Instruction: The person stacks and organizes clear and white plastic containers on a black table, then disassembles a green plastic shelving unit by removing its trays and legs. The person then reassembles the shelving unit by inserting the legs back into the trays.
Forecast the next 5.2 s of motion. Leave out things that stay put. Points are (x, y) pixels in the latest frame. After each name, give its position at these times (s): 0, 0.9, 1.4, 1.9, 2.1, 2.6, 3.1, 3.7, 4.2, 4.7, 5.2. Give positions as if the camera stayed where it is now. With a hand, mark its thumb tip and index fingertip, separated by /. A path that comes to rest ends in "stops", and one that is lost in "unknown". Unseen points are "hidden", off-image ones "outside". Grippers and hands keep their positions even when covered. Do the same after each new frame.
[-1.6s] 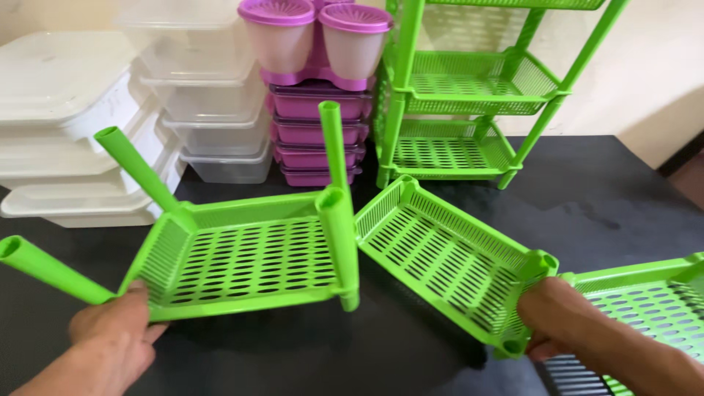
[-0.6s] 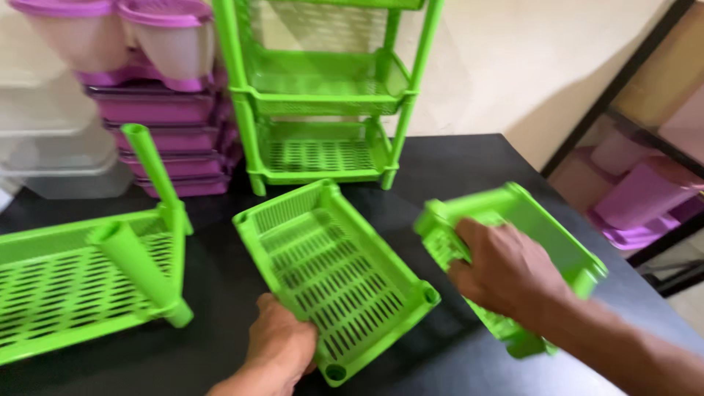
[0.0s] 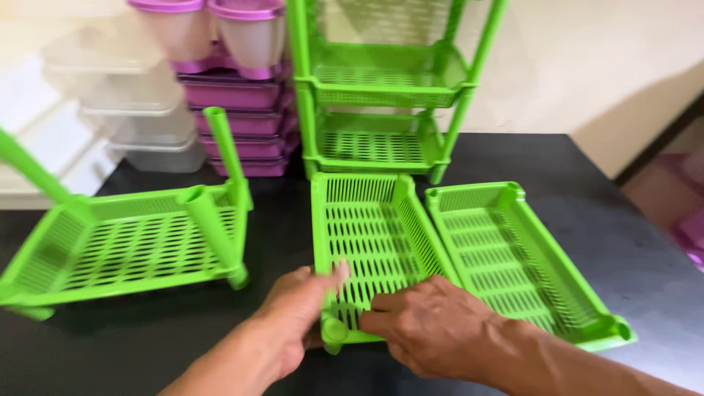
green slotted top tray: (374, 251) (296, 247) (296, 268) (310, 283) (275, 240) (314, 240) (309, 257) (299, 260) (269, 205) (279, 221) (313, 247)
small green oval cap: hidden hidden hidden (404, 189) (403, 225) (402, 294) stops
small green oval cap: hidden hidden hidden hidden hidden hidden (358, 127) (369, 123) (414, 269) (405, 290) (396, 312)
left hand: (332, 265)/(348, 278) (322, 181)/(323, 75) (342, 197)/(363, 157) (320, 206)/(335, 164) (276, 173)/(267, 98) (290, 192)/(245, 76) (326, 165)/(347, 139) (311, 156)/(344, 128) (230, 144)/(223, 87) (239, 170)/(202, 123) (225, 219)/(199, 191)
right hand: (391, 351)/(380, 334) (373, 118)/(367, 78) (403, 197)/(403, 176) (406, 197)/(411, 194) (413, 264)/(419, 268) (404, 161)/(413, 134) (368, 145)/(386, 127) (374, 139)/(395, 116) (411, 272)/(425, 266) (393, 307)/(409, 297) (413, 168)/(414, 149)

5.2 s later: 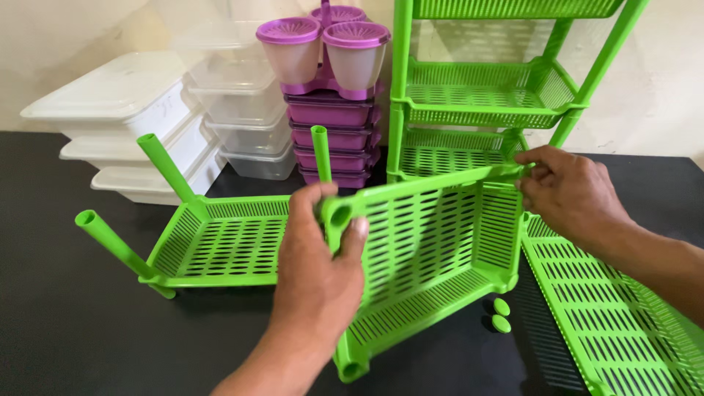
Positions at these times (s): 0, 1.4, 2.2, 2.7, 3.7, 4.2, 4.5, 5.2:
green slotted top tray: (424, 253) (395, 279) (433, 171) (484, 176) (450, 206) (442, 205) (415, 233) (425, 284)
left hand: (363, 222)/(338, 197) (433, 175)/(428, 121) (414, 121)/(396, 50) (471, 256)/(471, 192) (501, 180)/(518, 100) (492, 183)/(521, 104) (471, 137)/(473, 99) (406, 176)/(409, 161)
right hand: (520, 181)/(520, 162) (487, 155)/(501, 130) (485, 244)/(483, 239) (557, 113)/(541, 125) (530, 120)/(536, 122) (524, 116)/(537, 125) (487, 122)/(490, 83) (484, 176)/(488, 161)

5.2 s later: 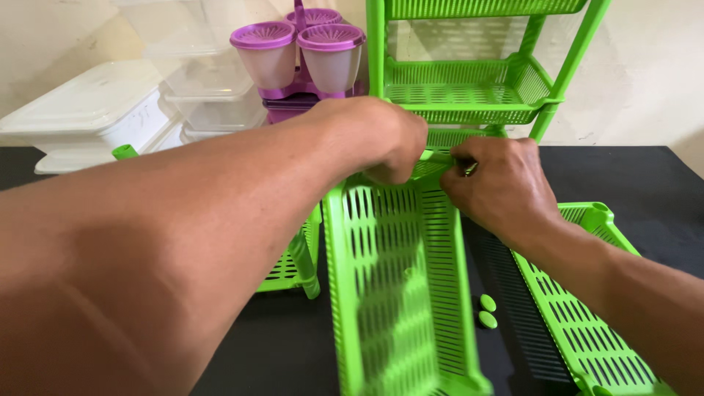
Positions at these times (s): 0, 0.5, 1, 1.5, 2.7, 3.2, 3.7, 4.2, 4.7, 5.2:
green slotted top tray: (401, 280) (381, 266) (365, 272) (373, 278) (593, 255) (645, 263) (623, 267) (567, 276) (593, 262) (419, 225)
small green oval cap: (487, 303) (487, 303) (487, 303) (487, 303) (487, 303) (487, 303) (472, 298) (456, 293) (441, 289) (410, 285)
small green oval cap: (487, 319) (487, 319) (487, 319) (487, 319) (487, 319) hidden hidden hidden (455, 308) (451, 285)
small green oval cap: (470, 168) (484, 160) hidden hidden hidden (427, 311) stops
left hand: (379, 177)/(383, 162) (399, 156)/(344, 71) (387, 176)/(381, 95) (378, 192)/(361, 119) (501, 242)/(503, 249) (559, 256)/(551, 259) (525, 266)/(491, 259) (475, 286)/(468, 292) (448, 326)/(456, 279) (444, 308)/(460, 294)
right hand: (454, 175)/(458, 160) (466, 170)/(474, 154) (469, 207)/(480, 199) (505, 223)/(490, 229) (615, 246)/(607, 243) (674, 271)/(668, 260) (641, 272)/(646, 267) (593, 293)/(583, 277) (634, 278)/(629, 263) (559, 233)/(557, 203)

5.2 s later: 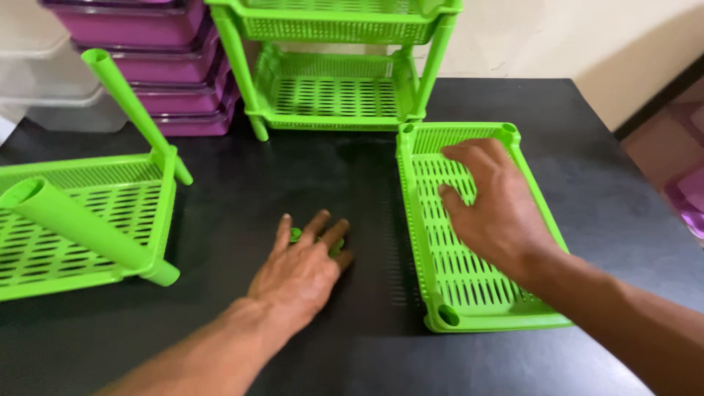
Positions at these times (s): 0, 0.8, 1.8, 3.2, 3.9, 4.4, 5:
green slotted tray with feet: (72, 225) (72, 225) (58, 237) (50, 245) (48, 255) outside outside
green plastic leg tube: (77, 224) (77, 224) outside (98, 187) outside stops
green plastic leg tube: (127, 101) (127, 101) (127, 101) (127, 101) (122, 153) outside outside
small green oval cap: (278, 254) (191, 252) stops
small green oval cap: (336, 247) (291, 244) hidden (185, 277) stops
small green oval cap: (294, 234) (162, 254) stops
left hand: (329, 273)/(348, 255) (74, 330)/(84, 294) (159, 283)/(175, 253) (139, 305)/(153, 283) (156, 321)/(165, 268) (130, 317)/(128, 262) (144, 307)/(167, 254)
right hand: (445, 188)/(447, 153) (277, 261)/(299, 201) (73, 245)/(102, 239) (241, 135)/(252, 144) (162, 169)/(209, 104) outside/(4, 247) outside

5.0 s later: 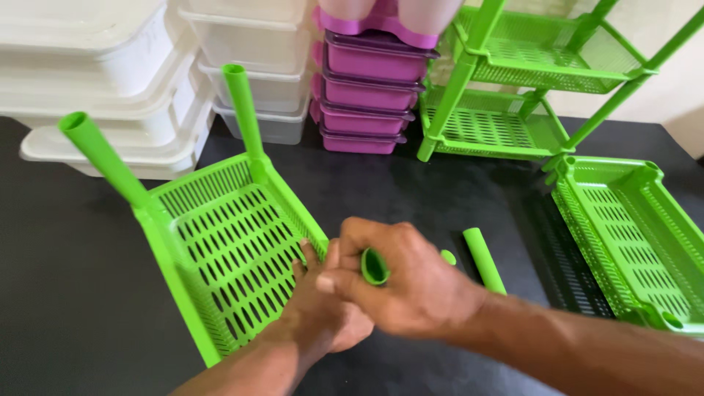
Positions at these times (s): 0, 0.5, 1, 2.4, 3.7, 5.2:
green slotted tray with feet: (236, 259) (241, 251) (257, 227) (299, 236) (187, 207) (273, 156)
green plastic leg tube: (374, 267) (383, 248) (396, 240) (489, 263) (480, 305) (480, 305)
green plastic leg tube: (104, 160) (114, 151) (149, 132) (171, 127) (411, 43) (479, 270)
green plastic leg tube: (244, 110) (249, 106) (274, 96) (286, 91) (368, 84) outside
left hand: (370, 305)/(374, 259) (370, 306)/(373, 253) (381, 290)/(377, 238) (309, 202)/(255, 157) (276, 74)/outside (307, 1)/outside
right hand: (327, 272)/(345, 265) (345, 240)/(352, 247) (359, 237)/(372, 248) (471, 253)/(481, 233) (362, 60)/(374, 26) (472, 283)/(480, 247)

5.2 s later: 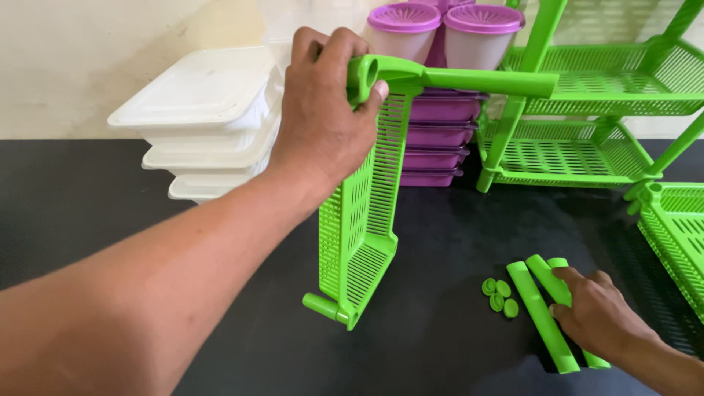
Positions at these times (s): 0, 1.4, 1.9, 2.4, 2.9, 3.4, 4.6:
green slotted tray with feet: (361, 198) (371, 185) (368, 183) (377, 203) (416, 189) (379, 220) (352, 232)
green plastic leg tube: (561, 297) (576, 324) stops
green plastic leg tube: (489, 81) (555, 88) (620, 89) (577, 274) (599, 331) stops
left hand: (379, 88)/(362, 62) (407, 103)/(409, 90) (404, 101)/(412, 85) (377, 129)/(386, 120) (360, 219)/(394, 212) (294, 152)/(314, 151) (443, 265)/(441, 269)
right hand: (556, 311)/(561, 273) (505, 144)/(537, 130) (491, 157)/(511, 127) (589, 313)/(594, 303) (539, 188)/(547, 171) (498, 238)/(497, 244) (455, 233)/(459, 248)

